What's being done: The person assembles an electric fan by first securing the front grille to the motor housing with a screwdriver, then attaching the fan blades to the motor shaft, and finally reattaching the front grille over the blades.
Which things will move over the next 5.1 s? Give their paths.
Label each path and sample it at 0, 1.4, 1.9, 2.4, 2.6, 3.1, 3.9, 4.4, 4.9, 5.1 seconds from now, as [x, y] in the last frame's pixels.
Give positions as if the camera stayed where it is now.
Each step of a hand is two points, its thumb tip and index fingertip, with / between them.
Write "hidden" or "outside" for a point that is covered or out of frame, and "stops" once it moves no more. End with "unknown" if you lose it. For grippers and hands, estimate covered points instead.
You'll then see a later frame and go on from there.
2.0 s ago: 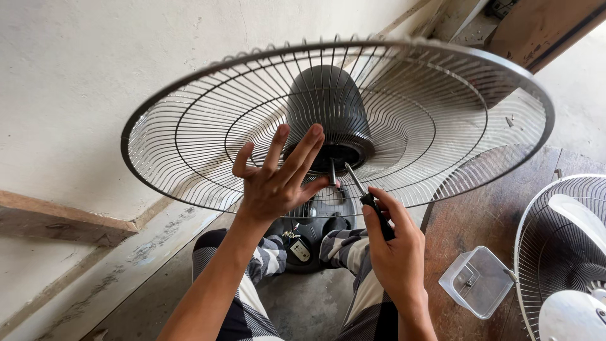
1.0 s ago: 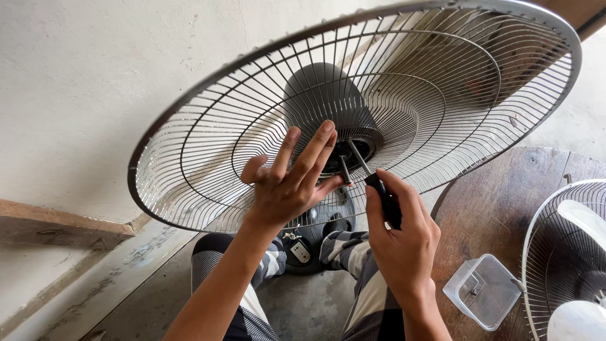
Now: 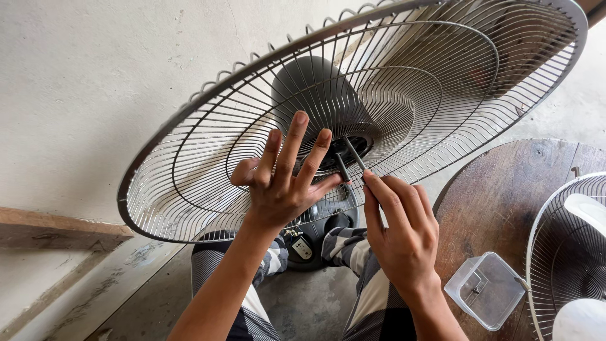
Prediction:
dark wire fan grille: [346, 123] [337, 118] [334, 117] [336, 123] [331, 122] [330, 119] [328, 119] [335, 134] [331, 131] [333, 128]
left hand: [342, 180]/[326, 135] [341, 176]/[323, 129] [337, 175]/[322, 129] [345, 174]/[323, 134] [343, 174]/[321, 132] [343, 176]/[322, 129] [330, 166]/[320, 131] [325, 170]/[320, 142] stops
right hand: [367, 189]/[369, 173] [376, 164]/[354, 177] [387, 163]/[355, 180] [365, 177]/[377, 159] [362, 173]/[370, 164] [374, 160]/[357, 182] [381, 161]/[356, 184] [359, 180]/[376, 161] [362, 175]/[367, 167] [368, 171]/[364, 177]

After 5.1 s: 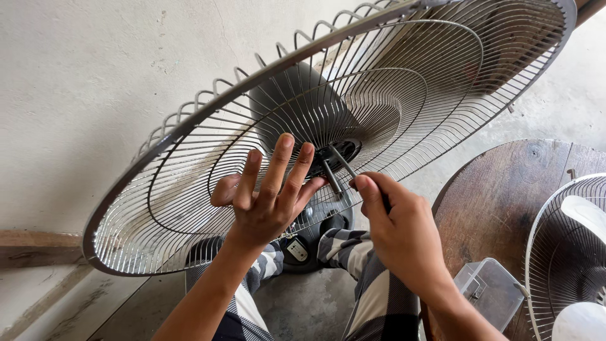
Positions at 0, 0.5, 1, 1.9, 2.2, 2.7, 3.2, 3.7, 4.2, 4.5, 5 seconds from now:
dark wire fan grille: [325, 135] [325, 137] [322, 158] [324, 150] [324, 152] [322, 147] [320, 139] [331, 151] [332, 142] [332, 135] [335, 153]
black-handled screwdriver: [357, 180] [357, 179] [380, 186] [375, 189] [375, 192] [375, 194] [373, 193] [388, 190] [397, 187] [398, 185] [408, 182]
left hand: [321, 177]/[309, 149] [308, 173]/[305, 151] [309, 180]/[289, 160] [300, 175]/[257, 157] [296, 177]/[256, 157] [292, 173]/[263, 147] [286, 168]/[266, 138] [301, 187]/[237, 166] [308, 180]/[241, 162] [309, 174]/[240, 159] [304, 186]/[242, 171]
right hand: [362, 180]/[358, 186] [363, 178]/[352, 181] [375, 189]/[379, 172] [374, 187]/[377, 162] [371, 190]/[377, 163] [369, 195]/[380, 167] [367, 193]/[377, 165] [376, 182]/[394, 162] [382, 178]/[405, 158] [384, 176]/[406, 157] [390, 171]/[412, 155]

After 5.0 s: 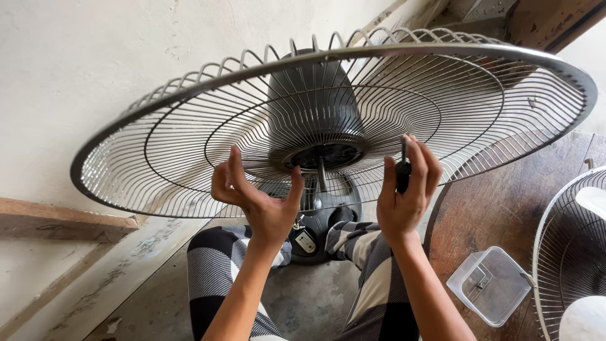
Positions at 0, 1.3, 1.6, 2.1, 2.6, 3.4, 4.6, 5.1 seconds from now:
dark wire fan grille: [329, 137] [330, 132] [333, 133] [329, 132] [332, 139] [332, 135] [322, 153] [322, 153]
black-handled screwdriver: [403, 167] [406, 164] [412, 162] [405, 167] [406, 165] [391, 192] outside outside
left hand: [301, 172]/[238, 154] [308, 159]/[235, 149] [318, 157]/[235, 150] [304, 162]/[233, 149] [293, 172]/[231, 151] [291, 191]/[238, 165] [440, 323]/[447, 311] [493, 335]/[502, 325]
right hand: [386, 157]/[406, 140] [361, 167]/[413, 150] [367, 165]/[420, 149] [358, 169]/[406, 155] [358, 166]/[408, 152] [377, 189]/[387, 176] outside/[477, 330] outside

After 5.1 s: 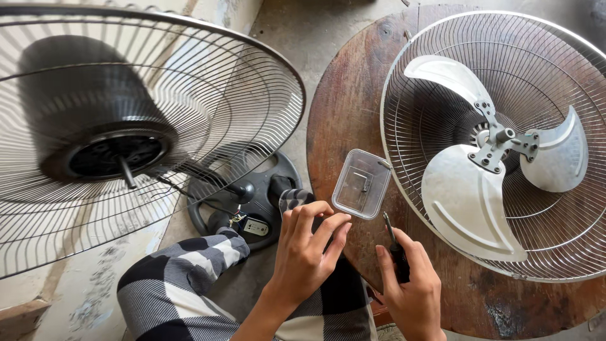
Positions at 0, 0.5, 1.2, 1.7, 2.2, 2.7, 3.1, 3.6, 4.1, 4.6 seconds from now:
black-handled screwdriver: [396, 248] [403, 241] [403, 231] [407, 232] [413, 247] [368, 270] [304, 275] [234, 282] [188, 264] [172, 245]
small metal screw: [365, 189] hidden hidden hidden [383, 202] [329, 256] [254, 273] [213, 282] [182, 263] [166, 246]
left hand: [347, 229]/[346, 216] [365, 199]/[376, 186] [376, 199]/[371, 199] [373, 193]/[373, 191] [372, 208]/[382, 194] [318, 262]/[317, 248] [238, 282]/[240, 269] [178, 299]/[186, 290] [154, 279]/[165, 271] [135, 257]/[145, 250]
right hand: [381, 248]/[394, 230] [392, 243]/[400, 218] [391, 233]/[401, 208] [396, 233]/[405, 211] [397, 246]/[407, 224] [347, 264]/[349, 247] [283, 275]/[282, 259] [217, 289]/[213, 270] [171, 272]/[170, 262] [156, 255]/[154, 244]

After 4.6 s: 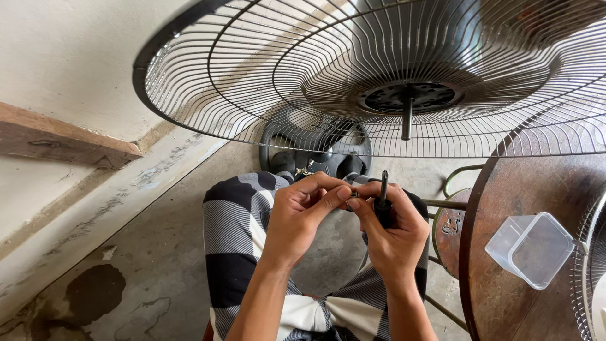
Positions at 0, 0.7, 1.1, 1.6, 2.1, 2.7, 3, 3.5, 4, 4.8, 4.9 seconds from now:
dark wire fan grille: [388, 76] [388, 76] [388, 76] [404, 74] [416, 56] [414, 31] [411, 26] [412, 22] [410, 24] stops
black-handled screwdriver: [383, 202] [400, 180] [408, 173] [410, 150] [410, 132] [408, 115] [407, 107] [401, 108] [402, 110] [398, 115] [397, 116]
small metal screw: [354, 193] [371, 172] [383, 163] [390, 134] [390, 120] hidden hidden hidden hidden hidden hidden
left hand: [347, 192]/[352, 190] [370, 167]/[372, 167] [367, 145]/[369, 146] [374, 116]/[353, 117] [370, 115]/[354, 77] [373, 103]/[355, 44] [372, 105]/[347, 34] [370, 103]/[342, 32] [370, 100]/[344, 40] [373, 102]/[335, 42] [372, 102]/[337, 43]
right hand: [354, 199]/[361, 188] [374, 176]/[379, 170] [384, 168]/[388, 163] [389, 140]/[398, 134] [389, 125]/[399, 118] [388, 107]/[398, 101] [387, 102]/[398, 93] [382, 103]/[392, 97] [380, 102]/[392, 97] [385, 109]/[392, 102] [384, 110]/[390, 105]

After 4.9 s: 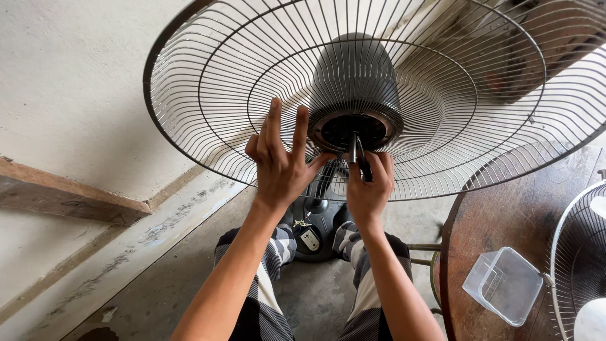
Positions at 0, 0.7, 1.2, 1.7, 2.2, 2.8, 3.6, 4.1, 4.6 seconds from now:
dark wire fan grille: [365, 95] [369, 105] [370, 105] [365, 104] [363, 105] [363, 106] [366, 109] [368, 109] [370, 115]
black-handled screwdriver: [364, 162] [366, 169] [370, 170] [365, 173] [369, 173] [372, 174] [360, 196] [358, 194] [362, 189]
left hand: [339, 152]/[301, 113] [342, 158]/[310, 123] [340, 158]/[309, 124] [347, 156]/[305, 126] [346, 156]/[305, 126] [346, 156]/[303, 126] [347, 158]/[307, 126] [349, 158]/[307, 126] [347, 158]/[310, 130]
right hand: [352, 157]/[356, 153] [351, 157]/[351, 168] [352, 161]/[353, 162] [352, 164]/[357, 157] [356, 164]/[359, 158] [354, 166]/[360, 162] [355, 197]/[360, 182] [352, 197]/[356, 183] [354, 190]/[357, 178]

